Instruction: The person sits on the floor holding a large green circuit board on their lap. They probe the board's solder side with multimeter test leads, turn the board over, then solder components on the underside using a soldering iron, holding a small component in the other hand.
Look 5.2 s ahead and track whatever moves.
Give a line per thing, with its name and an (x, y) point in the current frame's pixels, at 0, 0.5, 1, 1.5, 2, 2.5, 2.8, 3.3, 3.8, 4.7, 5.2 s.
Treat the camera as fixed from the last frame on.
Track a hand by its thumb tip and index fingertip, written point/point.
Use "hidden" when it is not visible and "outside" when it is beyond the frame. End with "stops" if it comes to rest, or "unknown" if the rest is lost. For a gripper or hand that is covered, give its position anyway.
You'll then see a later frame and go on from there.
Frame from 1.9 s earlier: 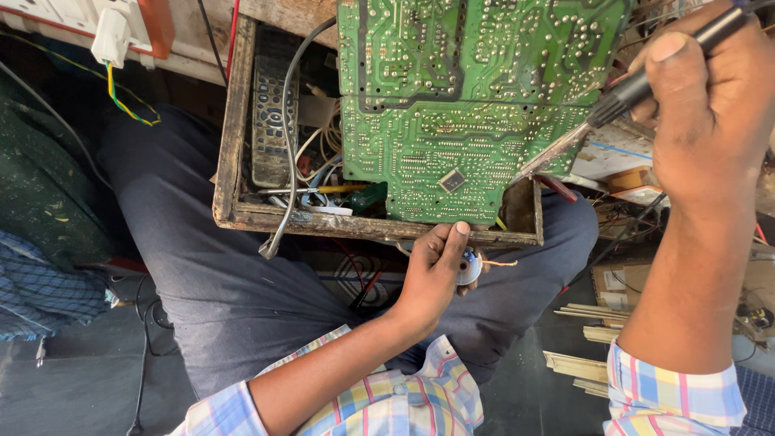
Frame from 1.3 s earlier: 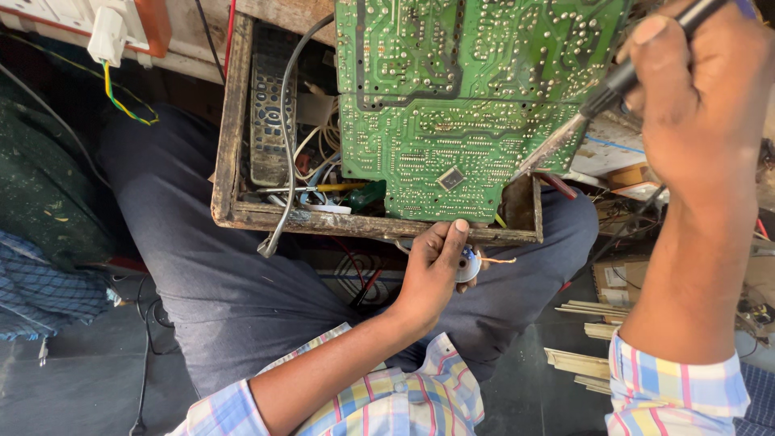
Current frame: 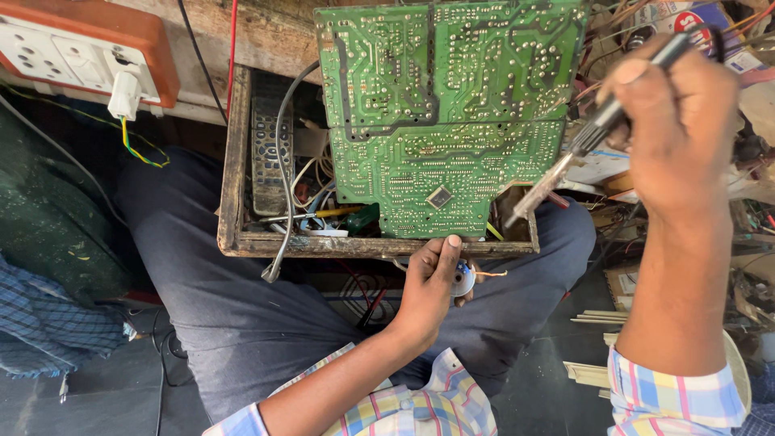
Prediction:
black-handled soldering iron: (597, 128) (590, 124) (599, 126) (596, 130) (612, 141) (587, 263) (584, 259) (581, 258) (578, 259) outside hidden
small blue and white solder wire spool: (461, 277) (461, 278) (460, 279) (461, 278) (460, 279) (458, 279) (455, 280) (457, 279) (454, 278) (444, 279) (485, 334)
left hand: (452, 236)/(468, 261) (452, 236)/(464, 262) (452, 237)/(465, 261) (453, 237)/(466, 262) (452, 237)/(466, 262) (452, 237)/(463, 260) (450, 238)/(464, 258) (451, 237)/(464, 258) (449, 237)/(463, 259) (440, 241)/(449, 258) (495, 302)/(491, 300)
right hand: (633, 62)/(616, 98) (633, 70)/(619, 96) (650, 75)/(630, 105) (646, 80)/(626, 105) (682, 108)/(659, 129) (645, 284)/(613, 275) (636, 281)/(612, 271) (630, 280)/(607, 270) (622, 285)/(606, 271) outside unknown

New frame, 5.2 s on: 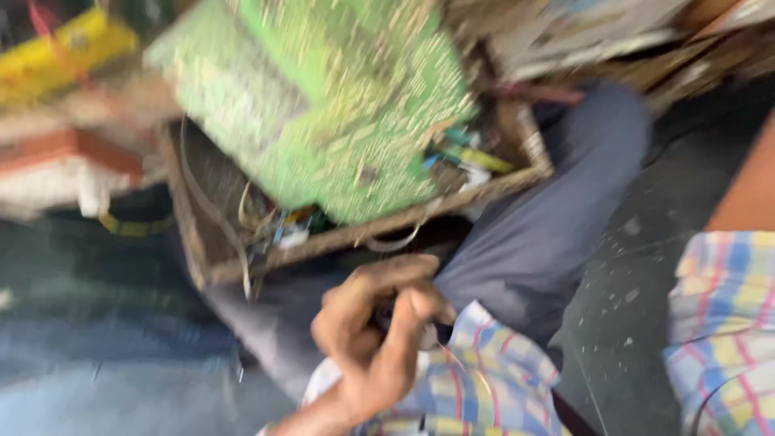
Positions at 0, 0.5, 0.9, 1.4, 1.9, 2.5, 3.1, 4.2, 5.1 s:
small blue and white solder wire spool: (412, 325) (398, 319) (388, 316) (375, 311) (405, 307) (411, 307) (410, 308) (411, 303) (433, 249)
small orange-handled tool: hidden hidden (513, 174) (479, 165) (475, 160) (482, 157) (483, 155) (477, 158) hidden
left hand: (413, 289)/(426, 281) outside/(590, 380) (470, 425)/(480, 401) (389, 275)/(401, 259) (413, 274)/(429, 259) (416, 270)/(431, 256) (414, 270)/(432, 256) (416, 266)/(431, 254) (417, 200)/(446, 225)

